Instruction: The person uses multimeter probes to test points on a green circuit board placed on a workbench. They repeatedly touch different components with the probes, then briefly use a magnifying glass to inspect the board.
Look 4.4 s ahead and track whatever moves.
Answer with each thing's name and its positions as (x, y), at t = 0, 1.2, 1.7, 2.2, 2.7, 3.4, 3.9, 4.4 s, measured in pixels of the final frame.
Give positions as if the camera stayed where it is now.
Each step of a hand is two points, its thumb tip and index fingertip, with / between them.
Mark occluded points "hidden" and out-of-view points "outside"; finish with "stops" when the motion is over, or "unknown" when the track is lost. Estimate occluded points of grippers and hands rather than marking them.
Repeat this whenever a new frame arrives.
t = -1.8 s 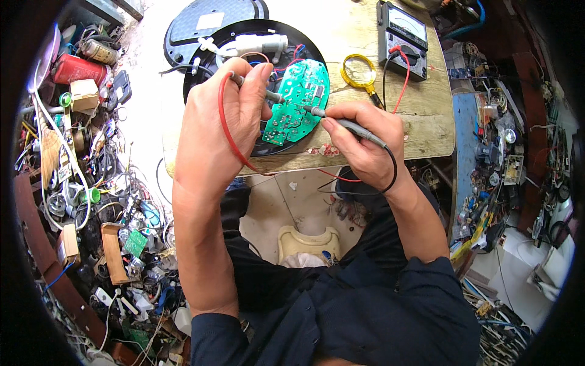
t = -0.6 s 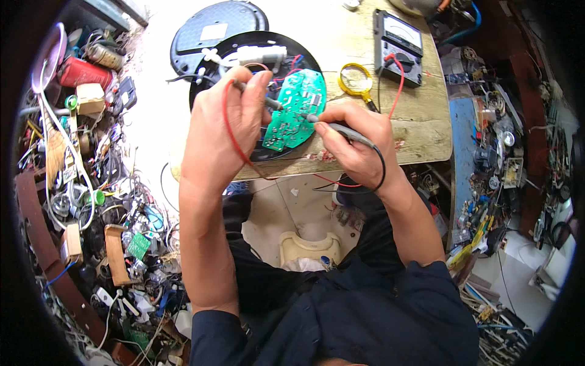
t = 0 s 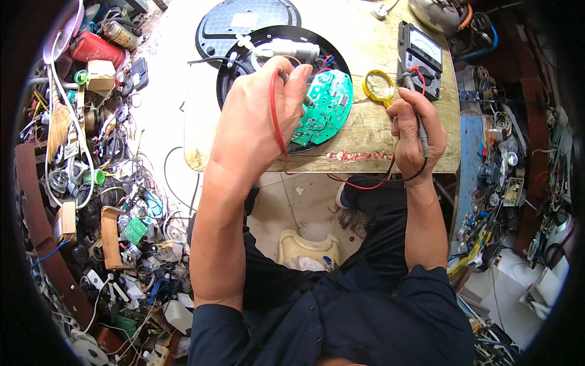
grey test probe with red tip and red lead: (296, 89) (297, 84) (290, 77) (230, 79) (231, 77) (231, 75) (236, 69) (241, 64)
grey test probe with black tip and black lead: (418, 117) (399, 117) (403, 119) (409, 116) (405, 117) (406, 119) (409, 111) (408, 115)
left hand: (306, 71)/(295, 89) (313, 68)/(297, 90) (296, 44)/(294, 75) (92, 89)/(203, 66) (96, 83)/(205, 62) (125, 58)/(211, 64) (119, 53)/(205, 57) (138, 41)/(222, 55)
right hand: (397, 106)/(400, 92) (376, 113)/(382, 101) (380, 112)/(385, 101) (387, 111)/(393, 101) stops

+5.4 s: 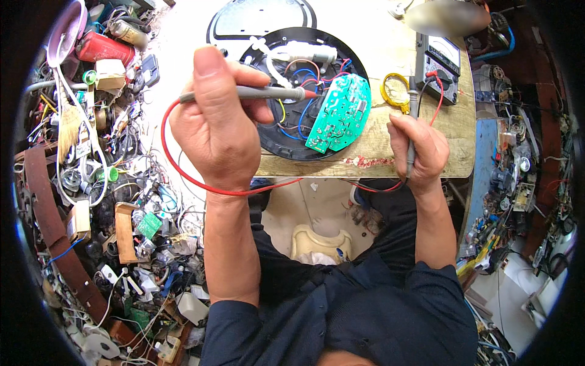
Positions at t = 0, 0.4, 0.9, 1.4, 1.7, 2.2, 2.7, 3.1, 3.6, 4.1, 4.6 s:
grey test probe with red tip and red lead: (251, 93) (257, 96) (255, 97) (262, 98) (263, 98) (264, 98) (266, 97) (268, 97) (270, 99) stops
left hand: (194, 47)/(260, 82) (221, 47)/(275, 86) (220, 46)/(275, 87) (224, 47)/(275, 85) (232, 45)/(279, 86) (234, 45)/(282, 83) (235, 46)/(281, 86) (240, 44)/(283, 87) (243, 44)/(285, 85) (234, 44)/(277, 86) (234, 46)/(279, 86)

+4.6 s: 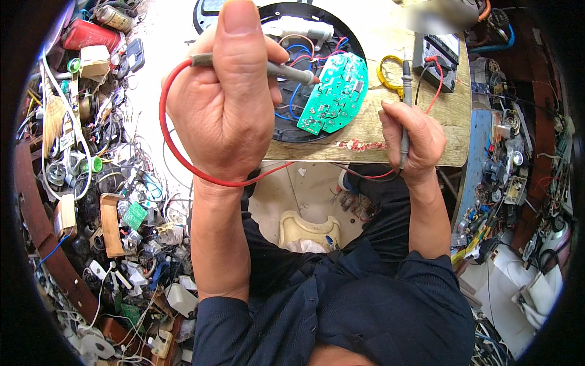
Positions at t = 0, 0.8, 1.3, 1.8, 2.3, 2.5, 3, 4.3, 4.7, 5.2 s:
grey test probe with red tip and red lead: (265, 68) (270, 68) (275, 66) (279, 65) (279, 64) (279, 62) (282, 58) (281, 57) (281, 57) (270, 60)
left hand: (223, 3)/(271, 58) (228, 0)/(275, 57) outside/(280, 55) outside/(299, 50) outside/(290, 53) outside/(289, 53) outside/(297, 48) outside/(288, 45) outside/(298, 44) outside/(275, 45)

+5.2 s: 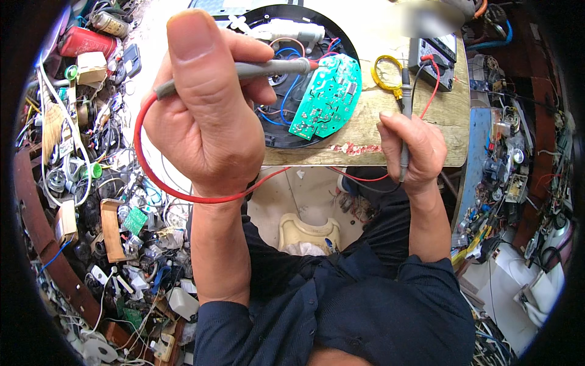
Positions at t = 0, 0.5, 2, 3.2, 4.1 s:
grey test probe with red tip and red lead: (250, 70) (243, 73) (227, 72) (227, 77) (229, 79)
grey test probe with black tip and black lead: (406, 122) (403, 123) (391, 95) (382, 105) (377, 106)
left hand: (172, 17)/(259, 52) (151, 29)/(252, 54) (111, 64)/(239, 60) (111, 61)/(240, 60) (103, 71)/(237, 60)

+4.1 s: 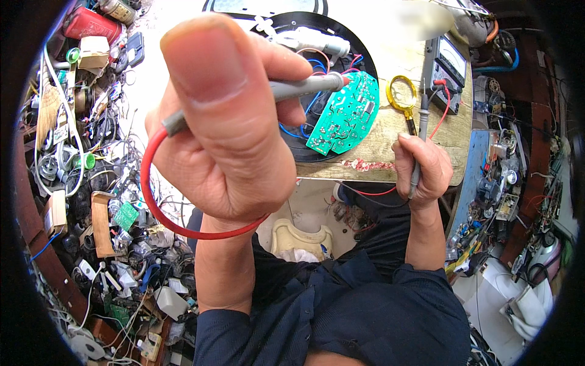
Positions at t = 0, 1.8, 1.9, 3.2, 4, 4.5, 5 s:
grey test probe with red tip and red lead: (276, 91) (457, 135) (458, 132) (438, 77) stops
grey test probe with black tip and black lead: (421, 145) (459, 137) (460, 132) (436, 71) stops
left hand: (163, 59)/(280, 71) (376, 214)/(398, 189) (363, 222)/(383, 199) (264, 278)/(220, 267) (261, 276)/(220, 260) (320, 297)/(323, 294) (210, 250)/(206, 247)
right hand: (392, 142)/(403, 136) (440, 141)/(451, 109) (441, 136)/(453, 108) (443, 87)/(450, 75) (411, 227)/(417, 220) (389, 237)/(395, 232) (410, 229)/(417, 221)

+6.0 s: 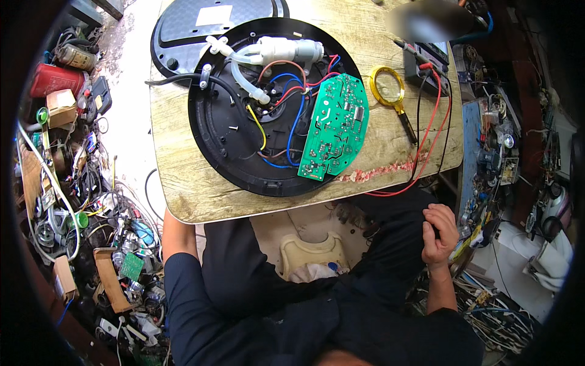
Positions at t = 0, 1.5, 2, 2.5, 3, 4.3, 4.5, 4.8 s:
left hand: (202, 167)/(197, 163) (191, 190)/(189, 187) (471, 341)/(458, 346) (491, 297)/(458, 304) (470, 327)/(469, 308) unknown
right hand: (427, 223)/(427, 215) (410, 225)/(414, 220) (249, 293)/(255, 285) (240, 271)/(251, 263) (238, 267)/(250, 258) stops

